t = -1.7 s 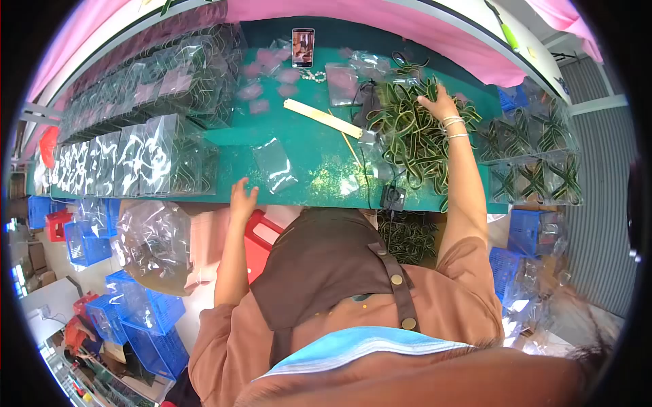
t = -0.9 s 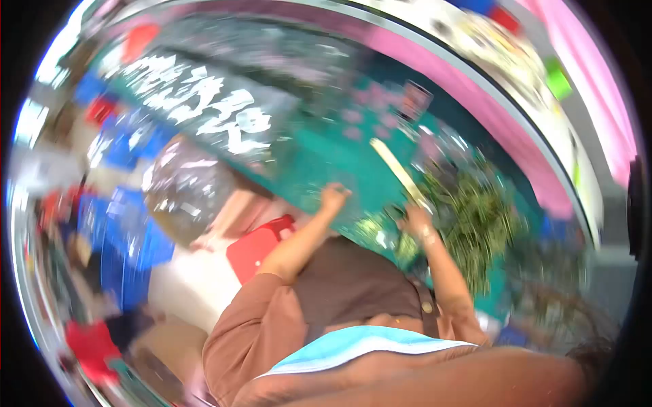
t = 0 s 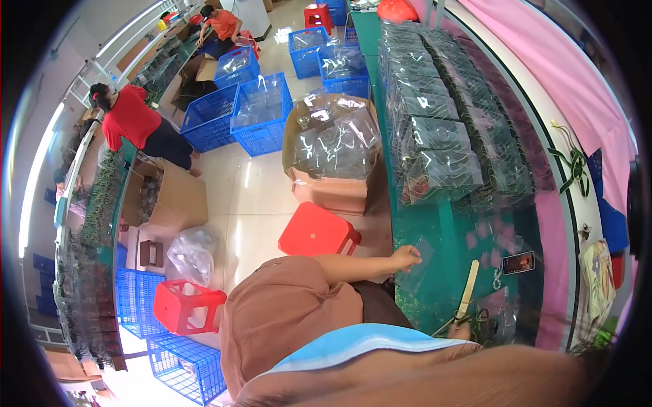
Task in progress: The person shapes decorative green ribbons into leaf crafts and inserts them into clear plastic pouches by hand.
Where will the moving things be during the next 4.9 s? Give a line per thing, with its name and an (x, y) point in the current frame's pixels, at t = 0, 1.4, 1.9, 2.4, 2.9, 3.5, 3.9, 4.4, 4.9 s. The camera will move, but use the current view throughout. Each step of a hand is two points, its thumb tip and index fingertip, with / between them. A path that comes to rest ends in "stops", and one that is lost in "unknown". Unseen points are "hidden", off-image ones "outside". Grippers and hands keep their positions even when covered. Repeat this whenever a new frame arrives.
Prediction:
clear plastic pouch: (418, 259) (420, 255) (424, 259) (426, 273) (429, 275) (431, 263) stops
green gold-edged ribbon bow: (451, 325) (449, 307) (444, 305) (440, 301) (434, 298) (441, 289) (441, 289) (440, 290) (435, 289)
green gold-edged ribbon bow: hidden (485, 294) (485, 294) (485, 294) (485, 294) (486, 293) (496, 306) hidden hidden
left hand: (428, 261)/(426, 255) (424, 265)/(423, 260) (431, 264)/(430, 262) (431, 274)/(437, 267) (432, 277)/(441, 269) (440, 269)/(435, 257) (421, 276)/(419, 271) (436, 266)/(437, 259) (436, 268)/(441, 260)
right hand: (465, 325)/(466, 326) (438, 300)/(440, 300) (425, 290)/(425, 292) (449, 282)/(451, 281) (437, 276)/(437, 274) (476, 287)/(479, 285) (499, 286)/(498, 286) (444, 271)/(442, 272) (440, 268)/(438, 269)

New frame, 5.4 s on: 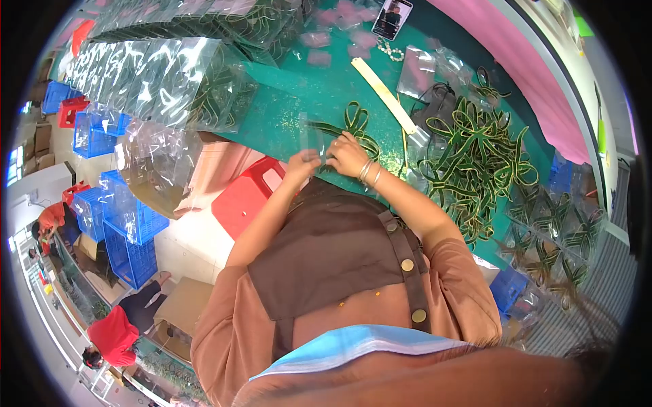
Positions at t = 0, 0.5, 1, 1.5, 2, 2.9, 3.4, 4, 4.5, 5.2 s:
green gold-edged ribbon bow: hidden hidden hidden (463, 131) (468, 134) (404, 138) (361, 138) stops
left hand: (329, 157)/(324, 150) (327, 154)/(327, 152) (330, 151)/(325, 146) (324, 142)/(319, 139) (301, 143)/(296, 139) (349, 160)/(352, 145) (323, 152)/(314, 145) (324, 155)/(322, 150) (329, 156)/(328, 152) (327, 132)/(323, 118)
right hand: (338, 155)/(340, 153) (335, 152)/(335, 153) (373, 146)/(377, 135) (404, 115)/(405, 104) (480, 114)/(485, 105) (417, 123)/(427, 122) (382, 137)/(399, 124) (345, 158)/(344, 158) (336, 166)/(335, 163) (337, 128)/(334, 126)

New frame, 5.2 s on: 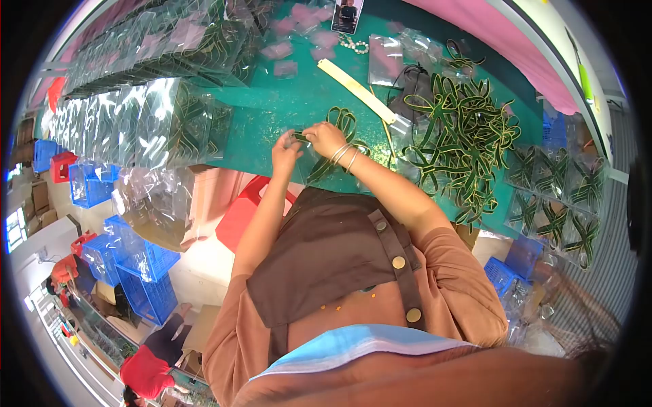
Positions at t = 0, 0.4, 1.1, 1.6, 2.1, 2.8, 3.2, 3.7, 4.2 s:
clear plastic pouch: (305, 155) (305, 153) (309, 149) (312, 153) (320, 155) (308, 147) (306, 145) (304, 141) (308, 147)
green gold-edged ribbon bow: (436, 110) (436, 110) (436, 110) (436, 110) (436, 110) (436, 110) (436, 110) (436, 110) (458, 101)
left hand: (307, 142)/(301, 129) (312, 142)/(303, 130) (320, 151)/(310, 142) (322, 152)/(311, 143) (329, 152)/(319, 143) (318, 140)/(306, 134) (321, 139)/(307, 131) (315, 144)/(298, 137) (302, 147)/(291, 131)
right hand: (316, 136)/(312, 134) (311, 136)/(312, 134) (343, 158)/(353, 133) (348, 156)/(356, 136) (357, 158)/(367, 139) (344, 156)/(354, 137) (344, 154)/(356, 136) (385, 149)/(405, 134) (469, 126)/(468, 136)

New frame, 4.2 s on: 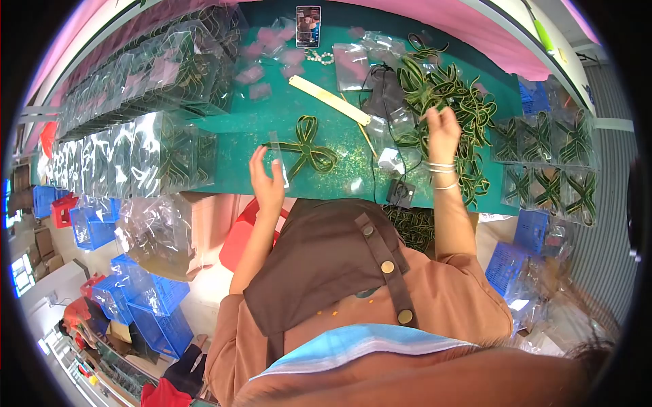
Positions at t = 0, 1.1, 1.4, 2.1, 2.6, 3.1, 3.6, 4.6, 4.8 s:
green gold-edged ribbon bow: (430, 104) (344, 146) (343, 146) (314, 154) (310, 152) (310, 152) (307, 149) (315, 147) (313, 148)
green gold-edged ribbon bow: (423, 90) (392, 78) stops
left hand: (282, 160)/(270, 147) (328, 167)/(331, 162) (308, 169)/(298, 156) (285, 173)/(288, 174) (286, 152)/(277, 145) (285, 152)/(278, 140) (291, 152)/(283, 140) (334, 136)/(313, 124) (332, 132)/(313, 122)
right hand: (436, 110)/(437, 120) (333, 166)/(321, 151) (327, 164)/(320, 154) (304, 180)/(301, 177) (302, 146)/(303, 140) (291, 148)/(287, 143) (303, 144)/(306, 135) (320, 168)/(333, 142) (324, 168)/(334, 142)

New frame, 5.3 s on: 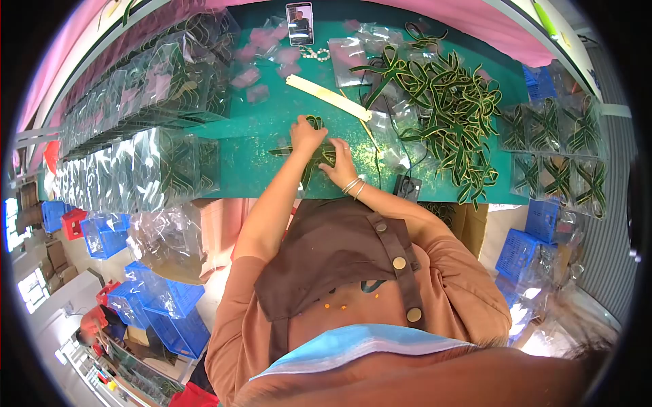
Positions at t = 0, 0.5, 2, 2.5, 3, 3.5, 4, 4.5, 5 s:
clear plastic pouch: (291, 161) (291, 161) (291, 161) (290, 164) (275, 158) (268, 163) stops
green gold-edged ribbon bow: (313, 151) (312, 151) (313, 150) (312, 152) (297, 152) (290, 154) stops
green gold-edged ribbon bow: (314, 150) (313, 150) (314, 149) (313, 151) (298, 151) (290, 152) stops
green gold-edged ribbon bow: (315, 150) (314, 150) (315, 149) (315, 150) (299, 151) (292, 153) stops
small clear plastic bag: (257, 94) (257, 94) (257, 94) (257, 94) (257, 94) (257, 94) (259, 99) (287, 115) (267, 187)
left hand: (332, 130)/(310, 118) (330, 127)/(308, 116) (331, 127)/(311, 117) (319, 160)/(312, 144) (303, 159)/(298, 145) (339, 126)/(339, 111) (270, 94)/(259, 104) (291, 119)/(294, 115) (261, 178)/(267, 163)
right hand: (330, 165)/(339, 139) (332, 169)/(341, 143) (335, 171)/(340, 144) (337, 172)/(340, 146) (319, 175)/(322, 148) (331, 120)/(312, 117) (341, 125)/(337, 126) (312, 112)/(312, 105) (287, 189)/(286, 185)

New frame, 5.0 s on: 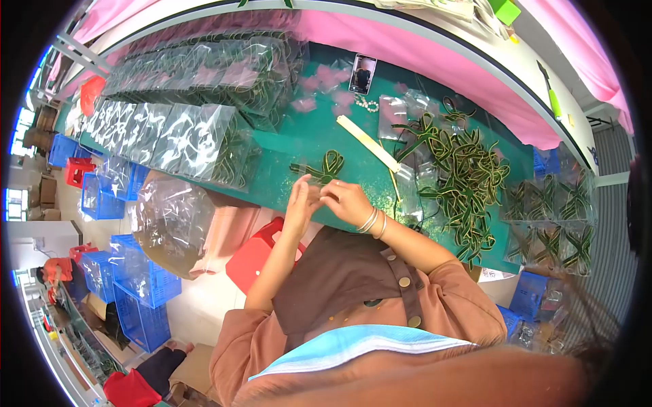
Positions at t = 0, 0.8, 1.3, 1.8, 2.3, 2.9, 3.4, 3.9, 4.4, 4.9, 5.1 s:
small clear plastic bag: (317, 190) (313, 208) (317, 226) (338, 210) (359, 219) (375, 214) (391, 209) (400, 203) (400, 186) stops
left hand: (311, 182)/(316, 174) (318, 207)/(313, 201) (317, 217)/(314, 212) (339, 211)/(340, 199) (357, 214)/(357, 209) (374, 210)/(371, 206) (387, 210)/(388, 191) (399, 210)/(395, 198) (398, 196)/(399, 182) (398, 191)/(403, 178) (392, 191)/(398, 183)
right hand: (334, 196)/(334, 193) (329, 204)/(339, 201) (332, 224)/(334, 220) (353, 214)/(352, 211) (370, 215)/(368, 212) (384, 211)/(383, 208) (394, 201)/(395, 198) (403, 202)/(403, 200) (402, 189)/(404, 186) stops

